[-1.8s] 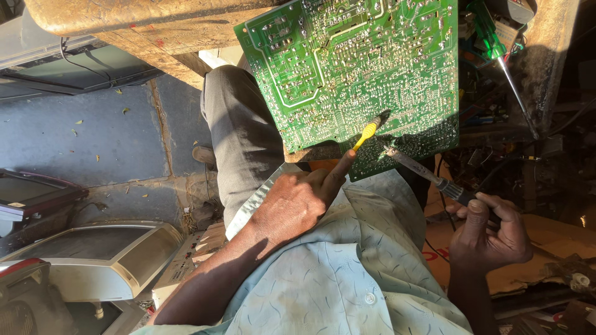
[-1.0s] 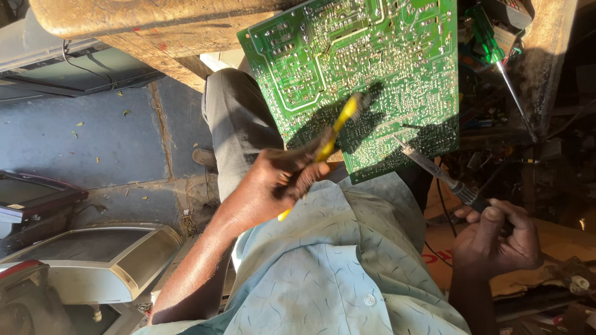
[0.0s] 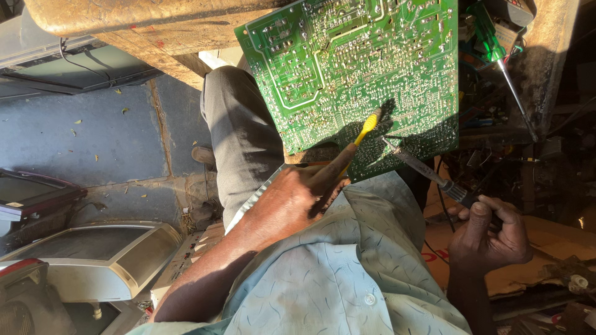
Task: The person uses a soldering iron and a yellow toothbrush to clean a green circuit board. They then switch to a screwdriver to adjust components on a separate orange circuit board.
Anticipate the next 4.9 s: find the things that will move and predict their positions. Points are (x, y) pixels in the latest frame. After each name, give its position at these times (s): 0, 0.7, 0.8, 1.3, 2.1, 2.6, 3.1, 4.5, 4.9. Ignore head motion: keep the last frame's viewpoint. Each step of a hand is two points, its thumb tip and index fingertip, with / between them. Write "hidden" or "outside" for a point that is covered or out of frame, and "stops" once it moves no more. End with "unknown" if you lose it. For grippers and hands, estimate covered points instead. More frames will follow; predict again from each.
yellow toothbrush: (346, 156) (342, 206) (336, 183) (329, 161) (354, 156) (355, 163) (326, 154) (352, 167) (361, 155)
soldering iron: (442, 184) (451, 182) (448, 188) (446, 185) (451, 184) (471, 186) (455, 186) (458, 186) (498, 188)
left hand: (344, 189)/(351, 142) (322, 213)/(360, 197) (328, 197)/(360, 167) (329, 180)/(339, 139) (320, 192)/(351, 153) (325, 188)/(364, 155) (325, 176)/(330, 138) (352, 191)/(361, 145) (347, 178)/(371, 133)
right hand: (482, 200)/(479, 200) (494, 202)/(486, 202) (489, 203)/(482, 204) (485, 201)/(478, 200) (495, 204)/(487, 203) (509, 208)/(498, 210) (494, 204)/(484, 204) (494, 203)/(487, 204) (532, 214)/(519, 211)

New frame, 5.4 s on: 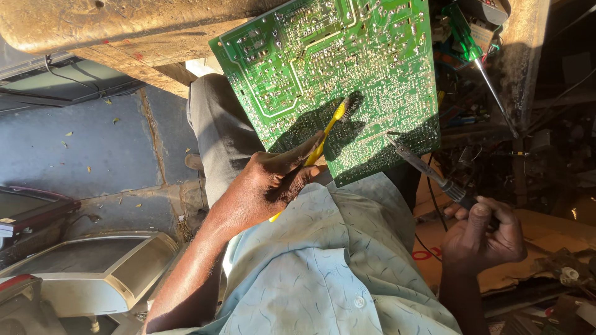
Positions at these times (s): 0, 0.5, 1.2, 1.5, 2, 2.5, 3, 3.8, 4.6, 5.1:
yellow toothbrush: (314, 155) (324, 166) (342, 204) (350, 186) (315, 155) (317, 160) (320, 162) (355, 197) (302, 147) (317, 152)
soldering iron: (444, 183) (443, 182) (482, 184) (473, 181) (453, 183) (451, 185) (450, 184) (476, 184) (451, 187) (450, 186)
left hand: (317, 175)/(324, 135) (328, 184)/(334, 140) (341, 217)/(368, 186) (336, 199)/(370, 169) (313, 178)/(320, 140) (319, 178)/(324, 139) (323, 181)/(329, 141) (349, 213)/(376, 185) (301, 168)/(304, 130) (318, 172)/(323, 134)
right hand: (482, 202)/(473, 201) (479, 199)/(472, 198) (515, 205)/(504, 204) (512, 203)/(499, 203) (493, 202)/(481, 201) (489, 202)/(478, 201) (487, 200)/(477, 201) (515, 206)/(500, 209) (490, 203)/(478, 203) (487, 204)/(478, 203)

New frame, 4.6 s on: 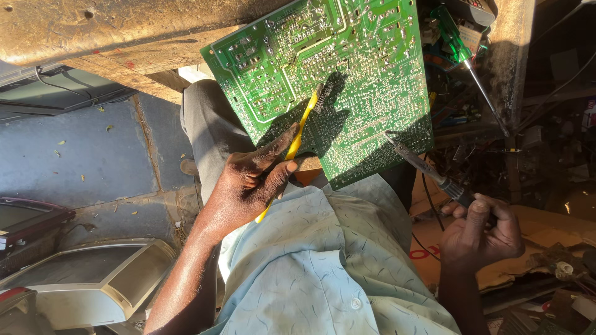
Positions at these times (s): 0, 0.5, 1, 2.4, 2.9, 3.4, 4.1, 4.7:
yellow toothbrush: (293, 149) (309, 153) (335, 164) (314, 155) (301, 152) (304, 153) (345, 159) (334, 200)
soldering iron: (443, 183) (442, 183) (440, 182) (450, 182) (444, 181) (443, 180) (440, 180) (470, 178)
left hand: (293, 170)/(296, 132) (310, 173)/(314, 135) (337, 185)/(342, 139) (319, 188)/(333, 157) (303, 170)/(305, 132) (304, 173)/(307, 135) (343, 190)/(351, 145) (324, 207)/(359, 187)
right hand: (481, 198)/(470, 198) (478, 200)/(469, 199) (473, 197)/(468, 198) (490, 201)/(479, 201) (482, 198)/(473, 199) (481, 197)/(473, 197) (475, 192)/(468, 193) (508, 201)/(497, 202)

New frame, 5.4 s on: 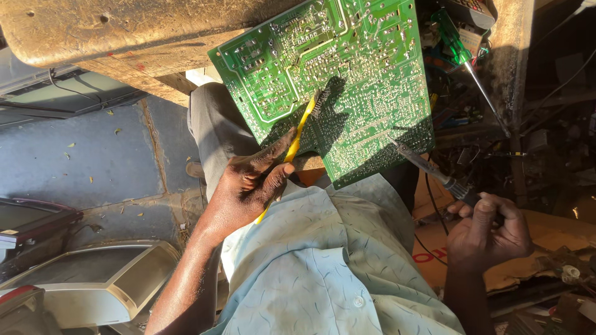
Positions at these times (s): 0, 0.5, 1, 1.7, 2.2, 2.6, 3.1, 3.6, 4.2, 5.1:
yellow toothbrush: (292, 153) (295, 154) (297, 153) (301, 155) (333, 163) (342, 165) (334, 178) (311, 163) (320, 170) (281, 227)
soldering iron: (449, 182) (433, 185) (427, 185) (426, 184) (425, 182) (426, 181) (450, 179) (424, 184) (423, 184) (552, 115)
left hand: (292, 170)/(294, 132) (297, 171)/(299, 135) (298, 173)/(300, 136) (304, 176)/(305, 137) (327, 192)/(335, 149) (317, 195)/(343, 154) (316, 204)/(348, 164) (317, 181)/(319, 138) (322, 193)/(327, 147) (286, 243)/(289, 215)
right hand: (485, 198)/(477, 199) (473, 198)/(466, 198) (467, 197)/(460, 197) (464, 195)/(458, 197) (460, 191)/(456, 194) (471, 194)/(463, 196) (490, 200)/(479, 203) (464, 196)/(457, 198) (460, 196)/(455, 197) (592, 141)/(570, 143)

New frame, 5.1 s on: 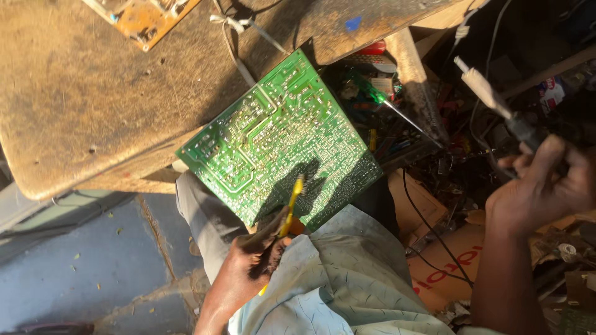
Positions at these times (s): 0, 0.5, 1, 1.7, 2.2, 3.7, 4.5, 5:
yellow toothbrush: (283, 231) (273, 230) (301, 152) (366, 118) (411, 71) (384, 40) stops
soldering iron: (511, 119) outside outside outside stops
circuit board with green and orange sides: (282, 147) (282, 147) (282, 147) (282, 147) (282, 147) (316, 94) outside outside
left hand: (288, 246)/(290, 220) (270, 252)/(265, 215) (305, 190)/(307, 149) (351, 188)/(371, 142) (314, 156)/(327, 93) (261, 149)/(220, 109) outside (253, 47)/outside
right hand: (551, 140)/(534, 142) outside unknown

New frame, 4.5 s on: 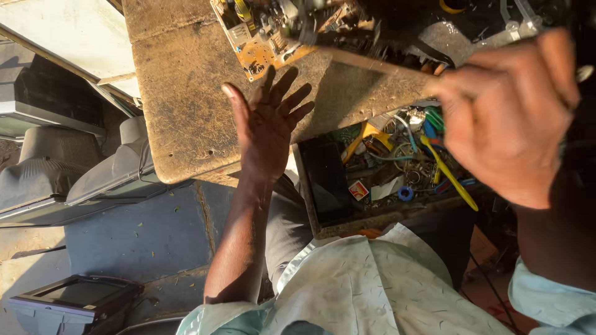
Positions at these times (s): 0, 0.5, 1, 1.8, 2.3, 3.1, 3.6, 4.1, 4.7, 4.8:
circuit board with green and orange sides: (382, 51) (340, 84) (328, 56) (325, 62) stops
green-handled screwdriver: (436, 121) (436, 121) (436, 121) (491, 147) (424, 167) (350, 173) (354, 154) (394, 147) (424, 132) (434, 131)
left hand: (227, 97)/(273, 72) (324, 133)/(288, 79) (326, 105)/(278, 85) (384, 147)/(380, 131) (366, 149)/(362, 124) (245, 108)/(290, 131) (276, 111)/(322, 136) (325, 93)/(365, 116) (362, 57)/(384, 90) (373, 49)/(372, 63)
right hand: (446, 99)/(451, 100) (375, 145)/(369, 142) (419, 127)/(421, 118) (521, 154)/(575, 138) (447, 192)/(449, 178) (430, 187)/(436, 171) (385, 185)/(394, 171) (403, 173)/(409, 163) (430, 164)/(427, 151) (443, 160)/(447, 141)

